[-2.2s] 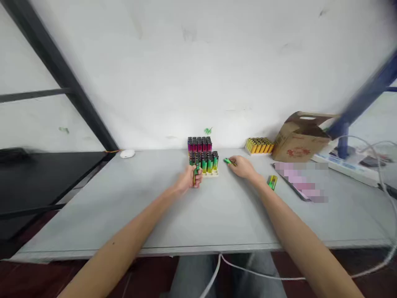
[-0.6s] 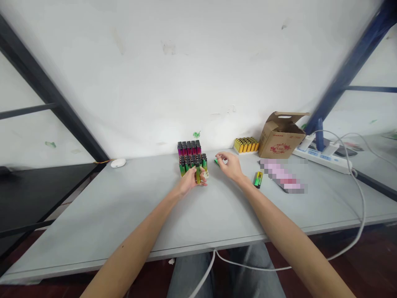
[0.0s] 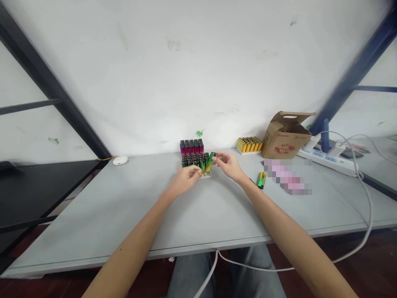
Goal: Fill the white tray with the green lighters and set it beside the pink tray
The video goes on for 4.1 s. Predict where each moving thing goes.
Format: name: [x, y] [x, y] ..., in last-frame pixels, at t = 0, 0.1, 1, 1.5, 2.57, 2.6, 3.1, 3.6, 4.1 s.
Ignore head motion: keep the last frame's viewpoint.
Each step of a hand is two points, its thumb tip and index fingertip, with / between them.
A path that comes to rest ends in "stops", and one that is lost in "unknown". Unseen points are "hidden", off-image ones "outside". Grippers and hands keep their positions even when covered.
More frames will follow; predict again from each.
green and yellow lighter: hidden hidden [221, 163] [229, 154] [217, 158] [216, 159] [204, 169] [189, 162] [190, 169]
left hand: [203, 173]/[204, 174] [196, 169]/[197, 170] [197, 176]/[192, 161] [198, 175]/[189, 171] [192, 167]/[186, 156] [193, 167]/[186, 156] [207, 175]/[207, 175] [196, 161]/[194, 160] [187, 156]/[196, 167]
right hand: [212, 158]/[212, 158] [212, 160]/[212, 159] [225, 162]/[227, 160] [226, 159]/[229, 153] [220, 152]/[217, 152] [218, 153]/[216, 153] [205, 168]/[204, 163] [219, 156]/[215, 159] [217, 159]/[213, 162]

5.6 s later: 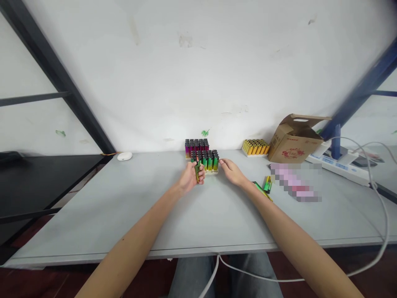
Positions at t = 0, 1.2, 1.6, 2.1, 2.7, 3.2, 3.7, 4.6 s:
green and yellow lighter: [197, 172] [194, 165] [194, 167] [194, 165] [199, 167] hidden hidden hidden
green and yellow lighter: [262, 190] [262, 190] [262, 190] [262, 190] [262, 190] hidden hidden [230, 165]
green and yellow lighter: [267, 184] [267, 184] [267, 184] [267, 184] [267, 184] [267, 184] [235, 159] [232, 160]
left hand: [197, 163]/[200, 170] [200, 166]/[200, 162] [203, 169]/[201, 162] [199, 167]/[197, 156] [200, 168]/[203, 159] [200, 169]/[192, 152] [198, 168]/[189, 153] [197, 174]/[193, 169]
right hand: [220, 161]/[216, 163] [217, 166]/[217, 163] [217, 168]/[216, 163] [217, 168]/[217, 162] [217, 168]/[216, 163] [237, 181]/[241, 169] [225, 169]/[225, 161] [229, 167]/[230, 165]

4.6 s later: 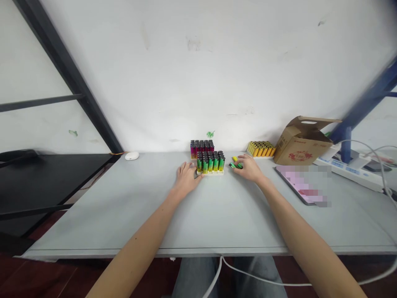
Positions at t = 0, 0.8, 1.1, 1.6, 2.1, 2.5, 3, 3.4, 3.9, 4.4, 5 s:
green and yellow lighter: [235, 166] [243, 156] [242, 157] [241, 158] [233, 163] [218, 173] [209, 169] [206, 169] [207, 172] [207, 174] [206, 177]
left hand: [202, 175]/[197, 170] [200, 163]/[194, 155] [200, 164]/[197, 159] [201, 164]/[201, 159] [224, 179]/[224, 174] [226, 178]/[222, 181] [215, 165]/[213, 171] [209, 162]/[214, 162] [202, 159]/[214, 167] [202, 160]/[211, 172] [206, 168]/[209, 174]
right hand: [234, 169]/[234, 167] [247, 149]/[236, 144] [245, 148]/[234, 146] [245, 149]/[231, 148] [233, 151]/[223, 150] [222, 161]/[213, 160] [239, 152]/[234, 155] [235, 159]/[236, 154] [234, 160]/[237, 154] [233, 160]/[234, 157] [232, 161]/[232, 158]

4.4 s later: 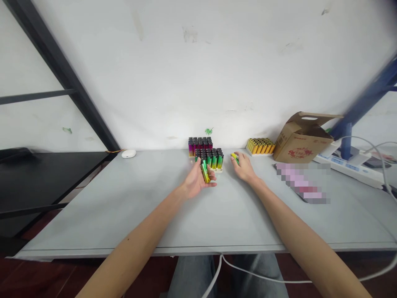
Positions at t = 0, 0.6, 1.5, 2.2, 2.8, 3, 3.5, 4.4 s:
green and yellow lighter: [205, 172] [204, 175] [206, 175] [209, 178] [214, 172] [213, 171] [213, 168] [211, 165]
left hand: [200, 158]/[209, 169] [204, 166]/[207, 172] [206, 167]/[208, 171] [209, 166]/[212, 174] [216, 169]/[220, 171] [218, 170]/[222, 170] [219, 171]/[220, 172] [200, 173]/[195, 167]
right hand: [232, 158]/[233, 154] [231, 159]/[231, 156] [231, 159]/[231, 156] [232, 158]/[231, 155] [230, 156]/[225, 155] [222, 159]/[217, 158] [216, 165]/[216, 162] [216, 165]/[211, 161]

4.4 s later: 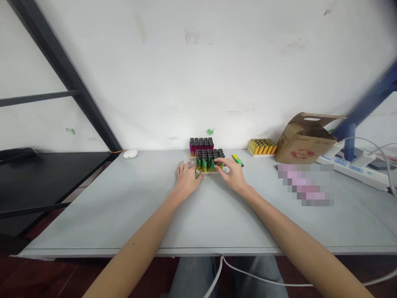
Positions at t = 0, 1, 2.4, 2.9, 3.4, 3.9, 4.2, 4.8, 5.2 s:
green and yellow lighter: [238, 160] [237, 160] [210, 172] [204, 171] [205, 172] [203, 172] [203, 173] stops
left hand: [202, 174]/[196, 168] [200, 172]/[199, 170] [217, 174]/[217, 176] [210, 163]/[213, 166] [201, 158]/[212, 167] [201, 158]/[208, 168] [204, 162]/[206, 172] [206, 167]/[207, 170] [206, 166]/[208, 171]
right hand: [217, 166]/[213, 162] [237, 163]/[240, 163] [216, 169]/[212, 163] [240, 151]/[232, 155] [220, 176]/[225, 161] unknown

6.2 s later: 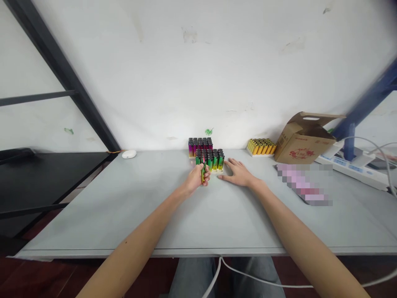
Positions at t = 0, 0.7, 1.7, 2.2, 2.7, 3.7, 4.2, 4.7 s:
green and yellow lighter: [202, 173] [197, 167] [208, 171] [213, 165] [218, 163] hidden hidden hidden
left hand: [205, 165]/[206, 170] [195, 159]/[198, 164] [217, 170]/[216, 172] [219, 176]/[217, 170] [201, 162]/[200, 163] [202, 170]/[197, 169] stops
right hand: [218, 177]/[223, 162] [218, 177]/[223, 162] [223, 162]/[220, 161] [218, 160]/[219, 158] [220, 164]/[222, 161] [220, 173]/[225, 155] stops

